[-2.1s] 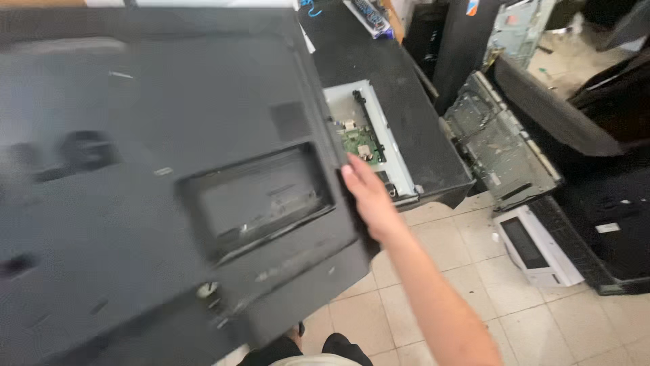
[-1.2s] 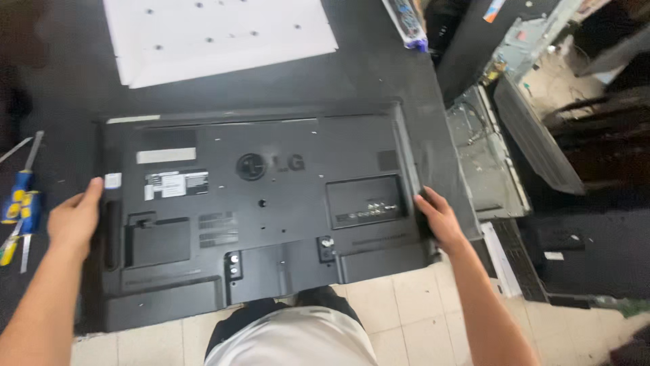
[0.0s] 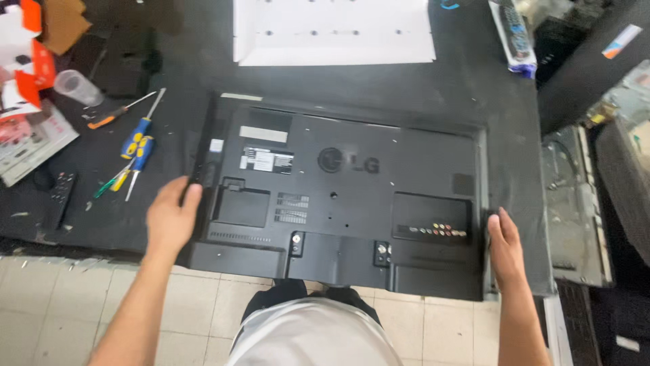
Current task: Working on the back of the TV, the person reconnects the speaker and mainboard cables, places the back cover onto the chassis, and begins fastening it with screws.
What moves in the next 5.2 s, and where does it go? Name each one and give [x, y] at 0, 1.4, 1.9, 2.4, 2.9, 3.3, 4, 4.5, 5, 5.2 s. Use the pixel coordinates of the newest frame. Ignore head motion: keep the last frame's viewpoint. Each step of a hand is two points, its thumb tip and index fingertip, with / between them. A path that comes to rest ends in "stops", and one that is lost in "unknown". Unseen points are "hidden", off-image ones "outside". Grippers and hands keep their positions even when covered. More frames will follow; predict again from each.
blue and yellow screwdriver: [141, 158] [141, 158] [141, 158] [103, 119] [79, 87] [46, 91] [268, 228] [243, 193] [101, 209] [98, 206]
small clear plastic cup: [77, 87] [77, 87] [77, 87] [77, 87] [80, 84] [63, 86] [278, 210] [259, 175] [106, 190] [93, 186]
left hand: [196, 183]/[183, 177] [174, 259]/[186, 262] [123, 213]/[117, 221] [103, 132]/[92, 118] [104, 90]/[63, 74] [82, 101]/[47, 74] [272, 232]/[270, 189] [243, 201]/[252, 159] [124, 197]/[93, 190] [111, 193]/[81, 185]

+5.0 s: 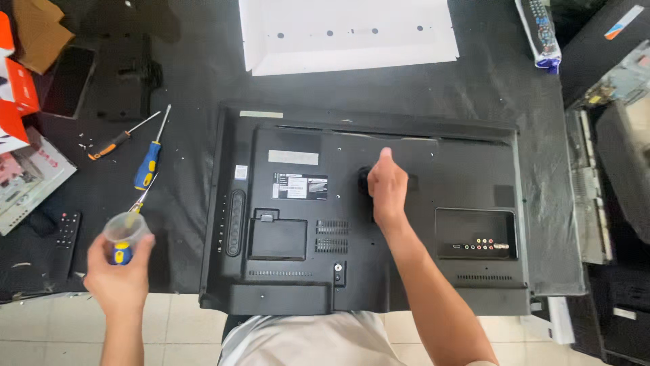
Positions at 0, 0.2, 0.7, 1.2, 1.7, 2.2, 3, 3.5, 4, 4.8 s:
blue and yellow screwdriver: [122, 252] [114, 248] [119, 266] [105, 262] [103, 285] [142, 265] [135, 260] [126, 259] stops
small clear plastic cup: [126, 233] [109, 229] [110, 244] [90, 240] [85, 235] stops
left hand: [148, 238]/[111, 234] [131, 234]/[97, 229] [138, 247]/[100, 246] [120, 243]/[85, 233] [120, 267]/[97, 262] [150, 259]/[145, 259] [146, 255]/[143, 258] [139, 257]/[140, 255] stops
right hand: [385, 152]/[385, 187] [360, 163]/[354, 187] [158, 222]/[171, 216] [146, 221]/[136, 212] [181, 209]/[173, 201] [184, 213]/[175, 203] [168, 228]/[172, 223] [178, 202]/[176, 212] [186, 205]/[188, 196] [174, 208]/[174, 204]

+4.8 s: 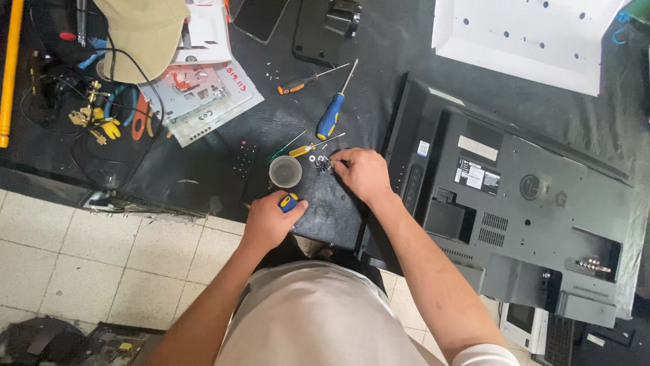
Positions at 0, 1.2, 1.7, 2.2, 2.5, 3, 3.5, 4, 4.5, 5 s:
right hand: [335, 163]/[332, 159] [328, 156]/[328, 158] [322, 162]/[326, 163] [349, 143]/[344, 142] [315, 174]/[314, 165] [315, 172]/[318, 167] [325, 163]/[324, 159] [338, 157]/[338, 154] [343, 157]/[339, 152] [357, 155]/[349, 149]

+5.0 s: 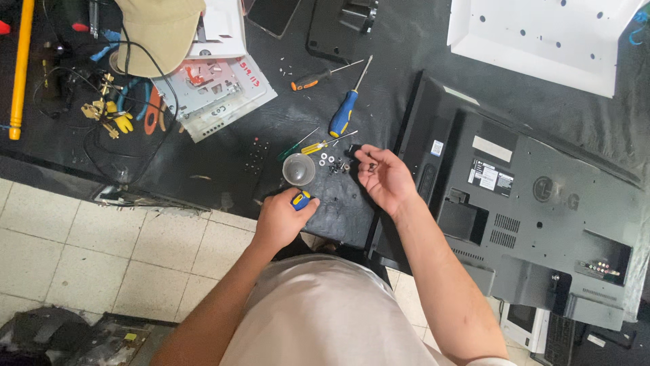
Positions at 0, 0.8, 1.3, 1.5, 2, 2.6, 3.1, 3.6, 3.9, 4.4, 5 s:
blue and yellow screwdriver: [300, 200] [315, 207] [310, 205] [310, 206] [310, 205] [310, 205] [311, 207] [321, 211] [326, 214] [313, 215] [377, 248]
handful of black screws: [372, 168] hidden hidden hidden hidden hidden hidden [395, 181] [406, 196] [433, 213] [470, 240]
left hand: [315, 202]/[302, 199] [315, 211]/[313, 201] [317, 206]/[312, 198] [317, 206]/[312, 199] [319, 202]/[312, 200] [319, 203]/[312, 198] [320, 204]/[313, 199] [322, 213]/[321, 199] [328, 216]/[329, 197] [323, 218]/[319, 200] [373, 242]/[367, 228]
right hand: [371, 153]/[363, 147] [348, 173]/[352, 167] [339, 163]/[337, 157] [334, 170]/[336, 166] [372, 138]/[382, 153] [346, 174]/[346, 165] [358, 173]/[354, 165] [399, 169]/[389, 156] [411, 183]/[406, 168] [442, 199]/[438, 186] [492, 220]/[478, 211]

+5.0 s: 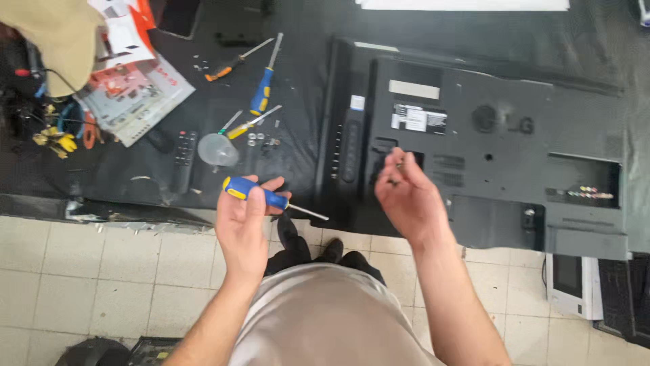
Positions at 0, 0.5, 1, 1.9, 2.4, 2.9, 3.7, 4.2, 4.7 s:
blue and yellow screwdriver: [266, 197] [337, 189] [326, 207] [297, 210] [314, 205] [313, 215] [320, 215] [312, 215] [311, 215]
left hand: [255, 191]/[255, 181] [340, 188]/[317, 172] [333, 212]/[315, 192] [311, 213]/[298, 199] [319, 223]/[320, 201] [315, 223]/[303, 222] [311, 235]/[309, 213] [297, 232]/[304, 233] [312, 226]/[300, 211]
right hand: [408, 155]/[397, 151] [392, 183]/[373, 191] [368, 196]/[350, 202] [380, 204]/[353, 218] [316, 215]/[341, 215] [311, 223]/[314, 216] [313, 223]/[316, 215] outside/[463, 348] outside

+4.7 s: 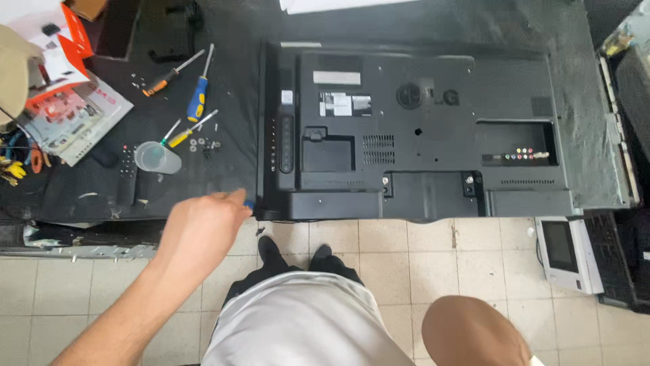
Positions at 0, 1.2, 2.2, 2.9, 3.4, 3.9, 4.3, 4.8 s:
blue and yellow screwdriver: [248, 205] hidden [209, 102] [233, 99] [247, 110] [252, 118] [248, 116] [233, 88]
handful of black screws: hidden hidden hidden [320, 155] [314, 153] [317, 156] [314, 162] [312, 169]
left hand: [248, 216]/[237, 203] [295, 301]/[302, 293] [212, 94]/[190, 77] [241, 96]/[219, 89] [253, 106]/[229, 98] [264, 112]/[241, 106] [261, 112]/[237, 105] [248, 84]/[227, 77]
right hand: [426, 347]/[427, 324] [375, 243]/[369, 254] [311, 159]/[307, 143] [323, 125]/[310, 131] [312, 138]/[305, 130] [315, 141]/[305, 128] [313, 145]/[307, 134] [316, 140]/[303, 150]

